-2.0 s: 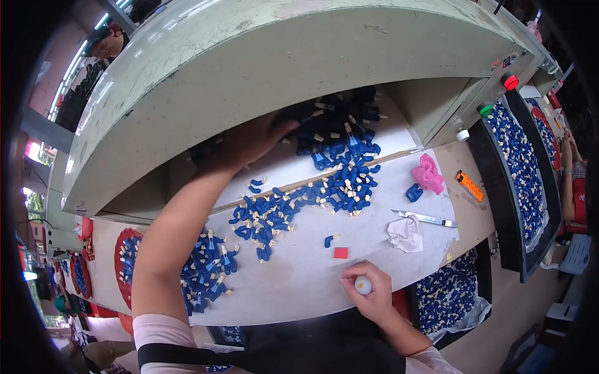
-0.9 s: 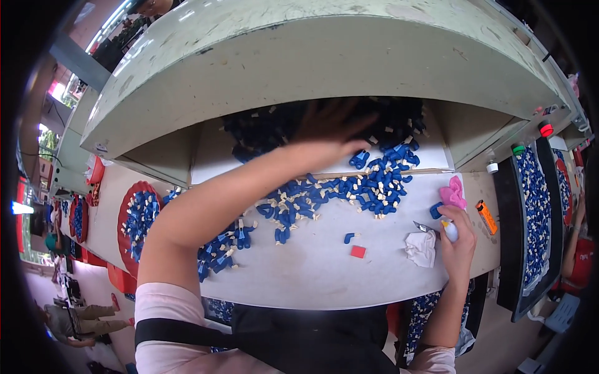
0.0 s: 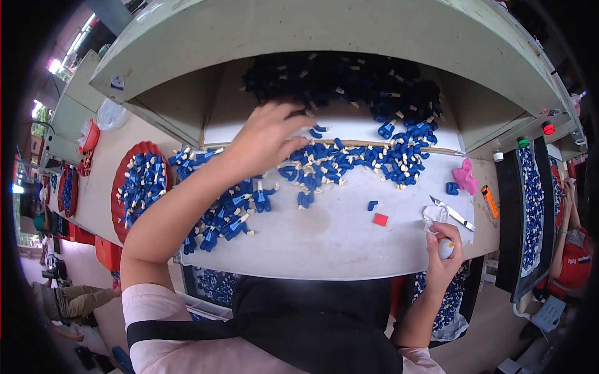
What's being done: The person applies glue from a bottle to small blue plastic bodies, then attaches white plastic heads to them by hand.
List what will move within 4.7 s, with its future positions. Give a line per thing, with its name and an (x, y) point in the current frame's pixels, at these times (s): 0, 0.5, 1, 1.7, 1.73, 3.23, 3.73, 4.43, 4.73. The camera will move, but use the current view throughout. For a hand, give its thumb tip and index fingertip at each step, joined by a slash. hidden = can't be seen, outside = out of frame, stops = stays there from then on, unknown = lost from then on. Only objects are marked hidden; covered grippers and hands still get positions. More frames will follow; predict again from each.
left hand: (301, 138)/(308, 120) (352, 149)/(346, 114) outside outside outside (252, 320)/(250, 321) (262, 304)/(254, 306) (249, 319)/(241, 326) (291, 344)/(296, 353)
right hand: (429, 236)/(436, 228) (420, 229)/(426, 220) (408, 221)/(417, 208) (419, 197)/(436, 182) (420, 197)/(439, 181) (121, 231)/(105, 231) (119, 230)/(106, 230) (118, 219)/(109, 222) (111, 226)/(105, 220)

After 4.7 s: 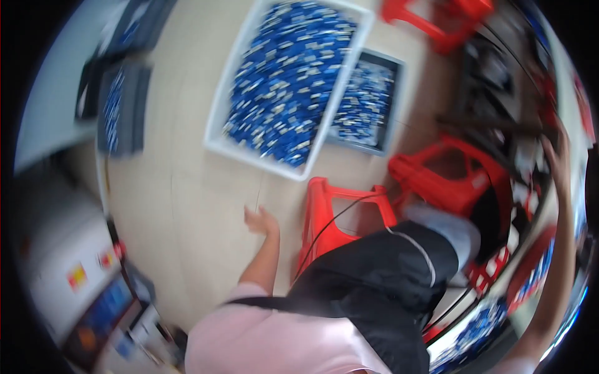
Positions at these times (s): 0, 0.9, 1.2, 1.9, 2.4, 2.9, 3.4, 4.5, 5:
blue plastic figurine legs piece: hidden (404, 373) (404, 373) (404, 373) (404, 373) outside outside outside outside
left hand: (257, 207)/(241, 209) (440, 298)/(430, 288) (450, 305)/(439, 300) (402, 355)/(401, 344) (415, 350)/(412, 342) (445, 361)/(446, 354) (444, 367)/(451, 362) (472, 345)/(475, 348) (502, 333)/(506, 332)
right hand: (544, 133)/(547, 114) (329, 347)/(335, 355) (300, 341)/(301, 350) (305, 334)/(306, 340) outside outside outside outside outside

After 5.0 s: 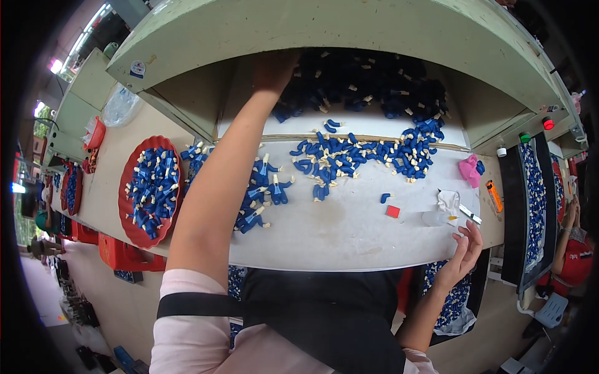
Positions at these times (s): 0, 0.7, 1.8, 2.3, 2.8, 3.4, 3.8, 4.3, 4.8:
clear glue bottle with yellow nozzle: (435, 219) (431, 231) (405, 245) (397, 274) (386, 277) stops
blue plastic figurine torso with cream neck peg: hidden (350, 220) (350, 224) (357, 240) stops
left hand: (294, 54)/(292, 44) (347, 226)/(361, 209) (339, 227)/(353, 210) (344, 236)/(357, 223) unknown
right hand: (463, 238)/(471, 224) (417, 239)/(436, 225) (401, 255)/(414, 237) (370, 286)/(413, 269) (360, 290)/(397, 274) (358, 290)/(396, 276) (355, 292)/(395, 279) (360, 291)/(396, 277) (360, 289)/(397, 278)

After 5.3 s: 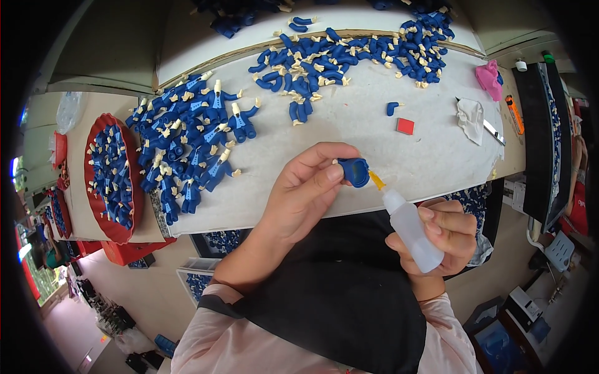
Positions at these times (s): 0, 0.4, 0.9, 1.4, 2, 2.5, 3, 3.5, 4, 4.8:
clear glue bottle with yellow nozzle: (413, 231) (410, 231) (408, 233) (405, 242) (403, 243) (402, 244) (407, 237) (505, 141) (509, 94) (441, 190)
blue plastic figurine legs piece: (500, 79) (500, 79) (500, 79) (500, 79) (500, 79) (500, 79) (500, 79) (500, 79) (501, 80) (395, 195)
blue plastic figurine torso with cream neck peg: (355, 172) (353, 170) (349, 168) (355, 178) (355, 176) (353, 175) (343, 167) (335, 159) (343, 164) (371, 190)
right hand: (377, 243)/(427, 228) (376, 243)/(424, 227) (374, 244)/(420, 229) (369, 259)/(420, 237) (368, 260)/(417, 239) (369, 260)/(416, 238) (375, 250)/(421, 231) (493, 139)/(504, 125) (498, 91)/(504, 82) (402, 196)/(406, 179)

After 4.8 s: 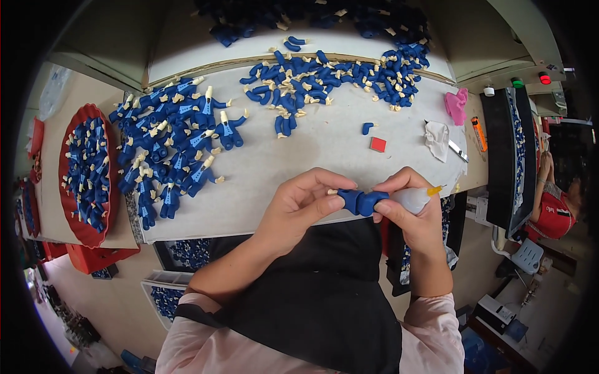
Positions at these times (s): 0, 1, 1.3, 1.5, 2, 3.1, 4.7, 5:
clear glue bottle with yellow nozzle: (412, 199) (398, 193) (396, 184) (390, 184) (384, 187) (376, 237) (396, 213) (390, 230)
blue plastic figurine legs piece: (373, 202) (371, 205) (370, 198) (366, 196) (361, 198) (347, 211) (367, 208) (367, 204)
blue plastic figurine torso with cream neck peg: (349, 199) (355, 206) (351, 199) (346, 197) (342, 197) (343, 190) (349, 197) (356, 187)
left hand: (339, 199)/(349, 184) (344, 208)/(355, 198) (346, 207)/(352, 184) (342, 207)/(351, 181) (339, 205)/(345, 180) (341, 179)/(356, 173) (348, 208)/(354, 181) (352, 194)/(362, 165)
right hand: (378, 204)/(380, 189) (370, 206)/(376, 198) (371, 197)/(373, 191) (368, 193)/(368, 194) (364, 192)/(363, 193) (365, 212)/(370, 198) (365, 214)/(369, 201) (361, 206)/(376, 197)

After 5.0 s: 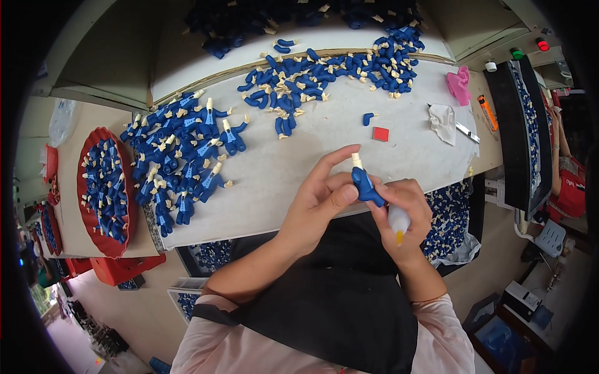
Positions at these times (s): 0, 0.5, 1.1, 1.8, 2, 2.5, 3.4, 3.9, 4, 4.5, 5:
clear glue bottle with yellow nozzle: (399, 220) (407, 200) (416, 233) (403, 232) (400, 232) (403, 230) (396, 234) (397, 232) (400, 232) (443, 210) (403, 117)
blue plastic figurine legs piece: (371, 195) (354, 185) (357, 200) (356, 202) (356, 202) (355, 199) (347, 192) (353, 199) (353, 198) (349, 190) (337, 192)
blue plastic figurine torso with cream neck peg: (360, 179) (341, 169) (350, 182) (349, 183) (349, 183) (349, 181) (342, 177) (348, 182) (348, 181) (342, 173) (328, 177)
left hand: (354, 186)/(364, 157) (329, 169)/(338, 138) (336, 181)/(355, 160) (336, 182)/(354, 159) (337, 182)/(354, 158) (337, 182)/(354, 158) (331, 176)/(345, 151) (335, 181)/(351, 157) (336, 180)/(352, 157) (329, 174)/(345, 149) (315, 177)/(333, 153)
right hand: (368, 198)/(381, 187) (390, 208)/(410, 176) (390, 257)/(436, 224) (372, 249)/(416, 228) (370, 249)/(414, 227) (372, 244)/(416, 225) (367, 248)/(409, 228) (368, 249)/(409, 225) (370, 247)/(412, 224) (419, 220)/(457, 197) (389, 119)/(387, 100)

